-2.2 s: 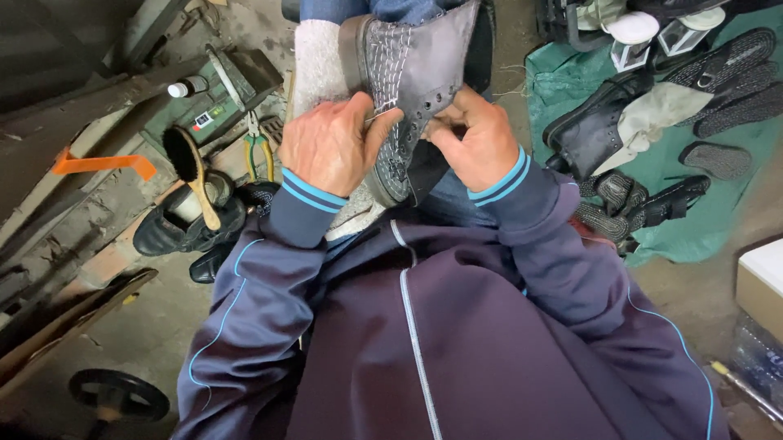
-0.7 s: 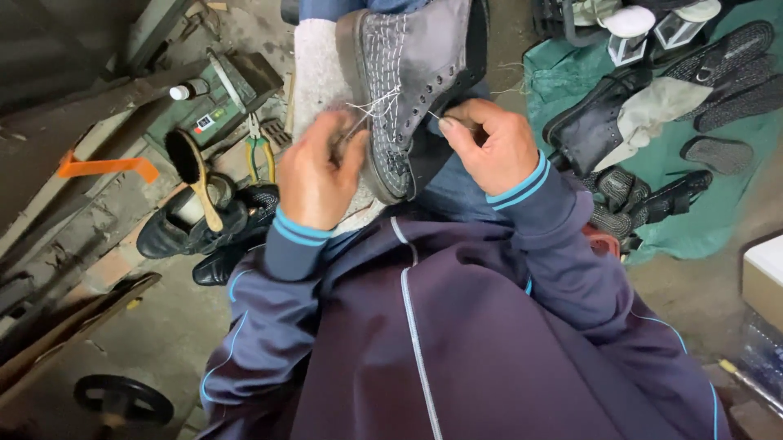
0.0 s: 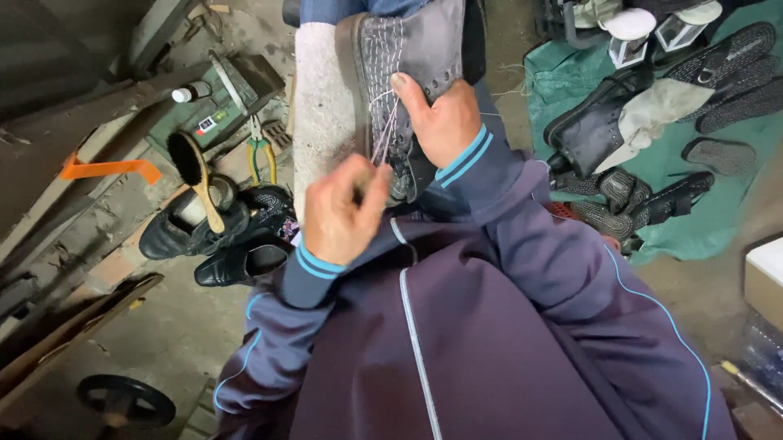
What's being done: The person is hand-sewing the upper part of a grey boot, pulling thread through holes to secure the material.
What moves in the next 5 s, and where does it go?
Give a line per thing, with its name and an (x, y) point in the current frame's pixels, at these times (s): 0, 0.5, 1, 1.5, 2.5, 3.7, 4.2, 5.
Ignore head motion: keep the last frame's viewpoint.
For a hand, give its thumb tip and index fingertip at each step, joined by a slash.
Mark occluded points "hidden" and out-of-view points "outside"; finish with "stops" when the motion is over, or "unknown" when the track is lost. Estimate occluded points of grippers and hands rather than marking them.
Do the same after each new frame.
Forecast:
white sewing thread: (387, 122) (389, 104) (466, 115) (394, 94) (384, 98) (390, 114) (383, 108) (394, 120)
metal sewing needle: (378, 156) (372, 120) (387, 111) (392, 103) (379, 113) (384, 138) (383, 137) (392, 142)
left hand: (385, 170)/(364, 199) (369, 129)/(352, 147) (369, 124)/(380, 117) (376, 107)/(389, 89) (375, 116)/(381, 117) (385, 141)/(368, 169) (385, 145)/(374, 168) (391, 150)/(384, 165)
right hand: (396, 77)/(407, 97) (430, 131)/(455, 155) (504, 147)/(516, 136) (415, 96)/(424, 102) (407, 67)/(413, 64) (400, 71)/(404, 61) (404, 75)/(441, 116) (439, 117)/(437, 101)

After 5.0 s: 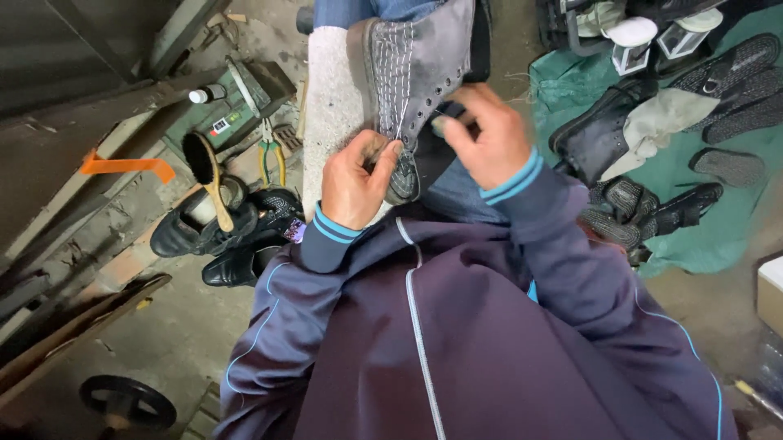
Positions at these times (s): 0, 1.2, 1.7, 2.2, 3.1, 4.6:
grey leather boot: (416, 83) (416, 93) (393, 167) (394, 272) (454, 327) (403, 137)
white sewing thread: (400, 116) (399, 123) (382, 190) (387, 277) (450, 325) (401, 159)
left hand: (396, 145)/(389, 160) (393, 154)/(386, 161) (305, 221)/(271, 123) (328, 269)/(283, 206) (399, 331)/(287, 245) (362, 121)/(331, 78)
right hand: (444, 114)/(441, 98) (425, 102)/(431, 128) (438, 194)/(431, 200) (388, 307)/(397, 262) (536, 352)/(492, 303) (482, 138)/(468, 83)

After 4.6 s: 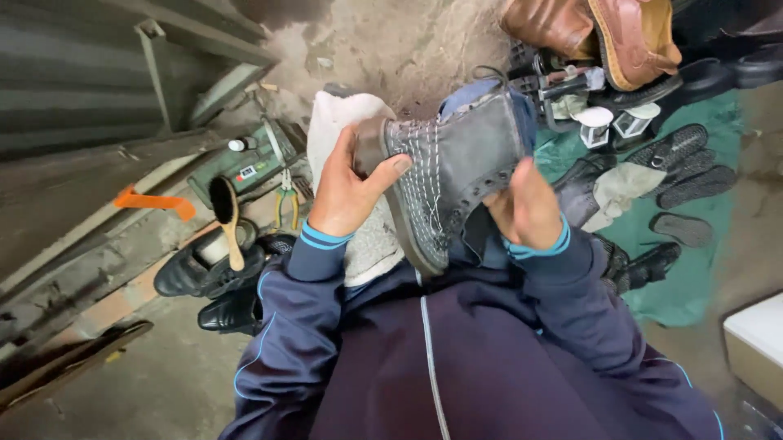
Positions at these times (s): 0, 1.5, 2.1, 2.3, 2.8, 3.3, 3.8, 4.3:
grey leather boot: (440, 171) (460, 166) (462, 166) (462, 166) (464, 167) (466, 172) (466, 171) (459, 169)
white sewing thread: (436, 189) (451, 186) (455, 187) (453, 189) (457, 194) (500, 199) (453, 196) (444, 193)
left hand: (409, 158)/(382, 127) (425, 227)/(440, 203) (426, 231)/(445, 204) (426, 222)/(445, 198) (429, 214)/(454, 193) (425, 202)/(430, 202) (440, 204)/(440, 201) (440, 196)/(437, 197)
right hand: (500, 175)/(489, 135) (475, 194)/(469, 204) (477, 191)/(471, 204) (474, 195)/(473, 210) (468, 197)/(469, 227) (525, 202)/(522, 200) (507, 202)/(501, 206) (471, 201)/(481, 209)

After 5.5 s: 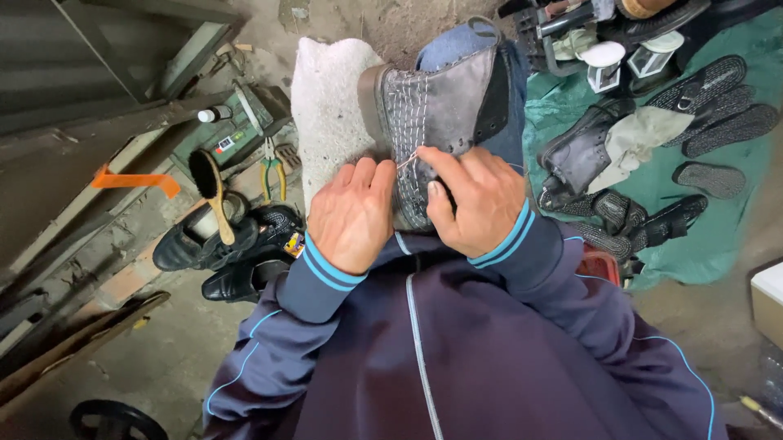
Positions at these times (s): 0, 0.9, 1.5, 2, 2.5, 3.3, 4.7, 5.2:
white sewing thread: (409, 159) (390, 177) (416, 157) (411, 158) (402, 156) (481, 176) (422, 162) (422, 162)
metal sewing needle: (401, 165) (340, 221) (386, 177) (414, 184) (386, 174) (417, 146) (419, 187) (419, 187)
left hand: (388, 181)/(383, 185) (328, 239)/(346, 225) (399, 186)/(389, 166) (412, 195)/(417, 198) (388, 187)/(369, 203) (401, 157)/(408, 151) (416, 191)/(415, 186) (417, 191)/(414, 187)
right hand: (438, 184)/(418, 147) (410, 170)/(415, 125) (497, 181)/(504, 156) (421, 134)/(456, 159) (429, 131)/(431, 139) (539, 190)/(528, 188) (465, 152)/(465, 149) (457, 169)/(442, 151)

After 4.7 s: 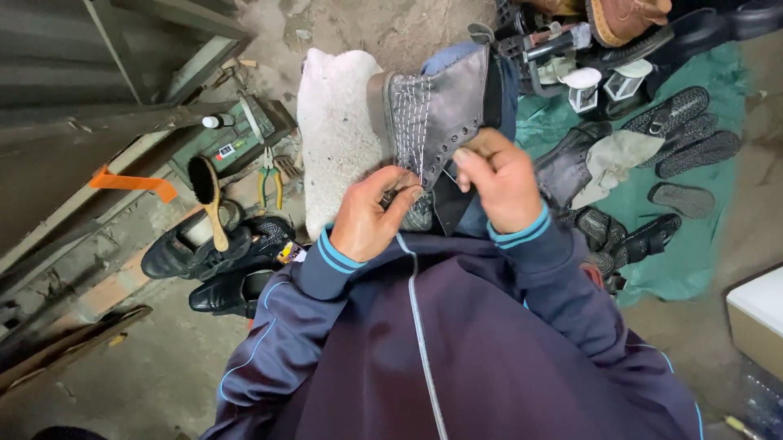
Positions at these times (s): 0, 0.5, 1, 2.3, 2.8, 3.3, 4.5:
white sewing thread: (422, 161) (421, 163) (417, 165) (415, 161) (422, 160) (477, 159) (422, 163)
metal sewing needle: (420, 183) (420, 184) (407, 179) (417, 162) hidden hidden (412, 161)
left hand: (417, 186)/(416, 182) (417, 187)/(415, 183) (404, 186)/(404, 185) (390, 193)/(413, 170) (402, 183)/(423, 159) (394, 172)/(395, 169) (403, 169)/(404, 169)
right hand: (462, 153)/(462, 151) (454, 171)/(439, 155) (440, 169)/(452, 184) (439, 161)/(446, 179) (433, 160)/(445, 181) (529, 146)/(531, 137) (454, 180)/(448, 176)

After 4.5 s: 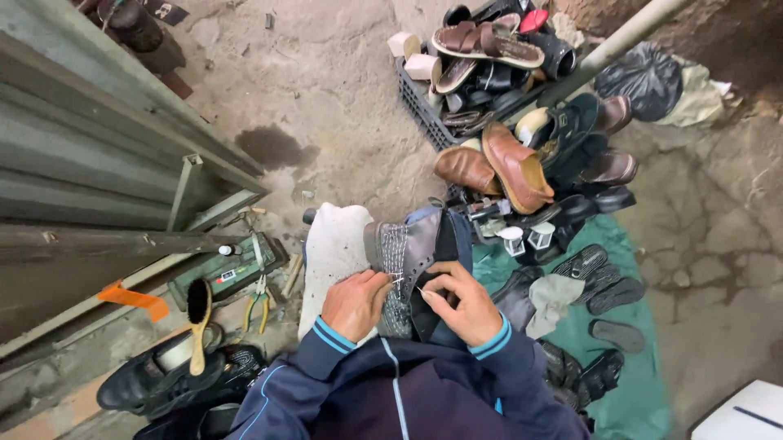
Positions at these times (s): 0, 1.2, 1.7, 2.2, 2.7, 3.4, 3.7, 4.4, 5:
white sewing thread: (401, 281) (408, 280) (395, 278) (390, 279) (384, 290) (391, 274) (397, 276) (394, 275) (422, 281)
metal sewing needle: (394, 281) (396, 279) (381, 290) (366, 302) (349, 315) (379, 274) (394, 287) (384, 279) (390, 284)
left hand: (387, 286)/(387, 287) (394, 284)/(381, 292) (392, 286)/(374, 300) (370, 321)/(374, 306) (341, 326)/(343, 322) (380, 283)/(373, 271) (393, 295)/(398, 296) (382, 281)/(370, 292) (388, 288)/(385, 287)
right hand: (426, 293)/(421, 290) (425, 285)/(420, 270) (413, 279)/(414, 280) (401, 286)/(415, 285) (404, 290)/(418, 289) (409, 286)/(414, 279) (410, 262)/(425, 292) (410, 267)/(425, 297) (447, 287)/(453, 289)

